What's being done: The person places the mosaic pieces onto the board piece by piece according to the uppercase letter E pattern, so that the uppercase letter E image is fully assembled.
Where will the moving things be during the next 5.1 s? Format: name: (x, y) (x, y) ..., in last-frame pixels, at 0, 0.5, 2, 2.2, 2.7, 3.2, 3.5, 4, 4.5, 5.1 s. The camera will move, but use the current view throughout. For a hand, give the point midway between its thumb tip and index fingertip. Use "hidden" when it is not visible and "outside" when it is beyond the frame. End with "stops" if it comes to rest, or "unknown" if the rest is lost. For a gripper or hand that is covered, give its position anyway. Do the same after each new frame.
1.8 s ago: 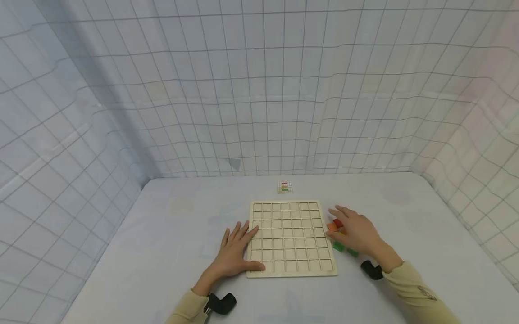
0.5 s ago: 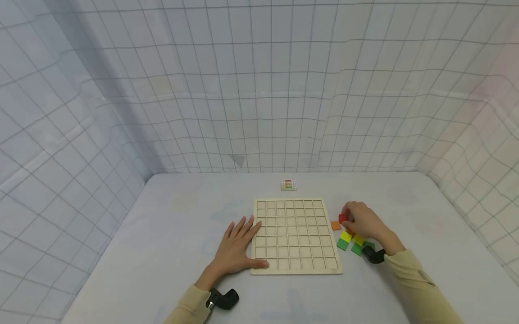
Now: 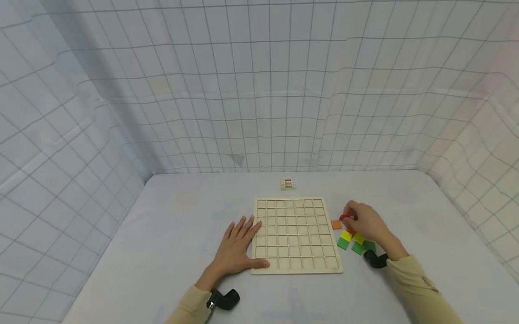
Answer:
red square tile: (345, 217) (317, 211) (281, 211) stops
right hand: (335, 218) (307, 213) (275, 209) (275, 210) (276, 216) (286, 227) (307, 223) (341, 217) (353, 219) (350, 216)

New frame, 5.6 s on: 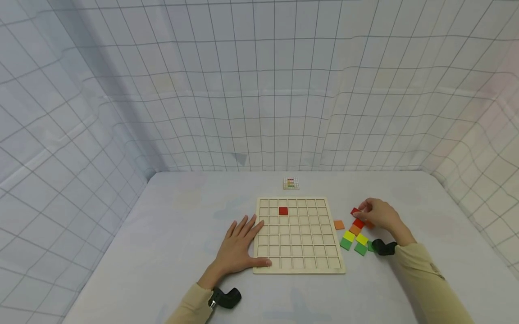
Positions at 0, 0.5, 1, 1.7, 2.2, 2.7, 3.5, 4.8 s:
red square tile: (355, 212) (355, 211) (345, 209) (302, 211) (293, 211) stops
right hand: (349, 214) (348, 214) (336, 210) (296, 210) (286, 209) (288, 210) (288, 218) (347, 224)

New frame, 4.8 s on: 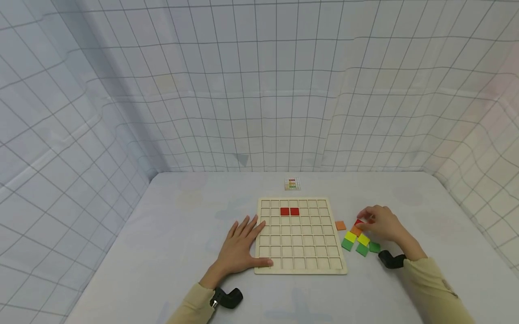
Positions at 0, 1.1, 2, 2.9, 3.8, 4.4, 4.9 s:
red square tile: (359, 222) (357, 220) (355, 212) (309, 210) (305, 211) stops
right hand: (348, 224) (348, 222) (344, 215) (301, 210) (299, 210) (301, 213) (314, 216)

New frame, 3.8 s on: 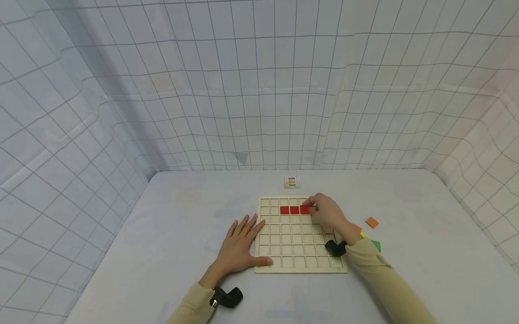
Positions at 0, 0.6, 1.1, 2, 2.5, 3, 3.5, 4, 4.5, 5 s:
yellow square tile: (363, 235) (363, 235) (363, 235) (363, 235) (366, 232) (369, 232) (370, 231) (369, 230) (357, 222) (311, 222)
right hand: (298, 208) (300, 212) (314, 215) (345, 234) (354, 234) (360, 234) (363, 235) (359, 233) (345, 225) (302, 223)

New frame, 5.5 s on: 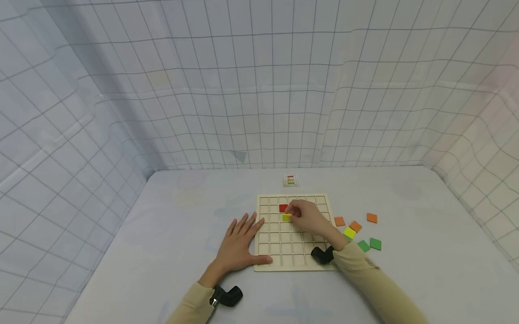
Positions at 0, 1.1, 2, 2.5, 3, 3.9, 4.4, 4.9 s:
orange square tile: (339, 221) (339, 221) (339, 221) (340, 221) (340, 219) (342, 217) (312, 218) (286, 225)
right hand: (280, 216) (279, 219) (308, 223) (328, 223) (330, 221) (331, 219) (303, 221) (278, 224)

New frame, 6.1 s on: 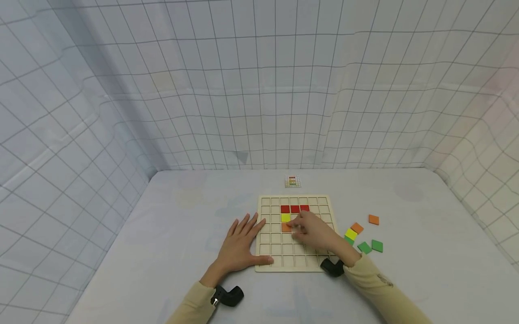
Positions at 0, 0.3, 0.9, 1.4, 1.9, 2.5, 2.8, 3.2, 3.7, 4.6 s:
orange square tile: (357, 228) (357, 228) (356, 227) (356, 227) (354, 224) (348, 222) (348, 222) (347, 222) (318, 225) (296, 227)
right hand: (282, 231) (287, 236) (327, 227) (349, 229) (344, 225) (339, 222) (339, 222) (337, 221) (308, 227) (289, 226)

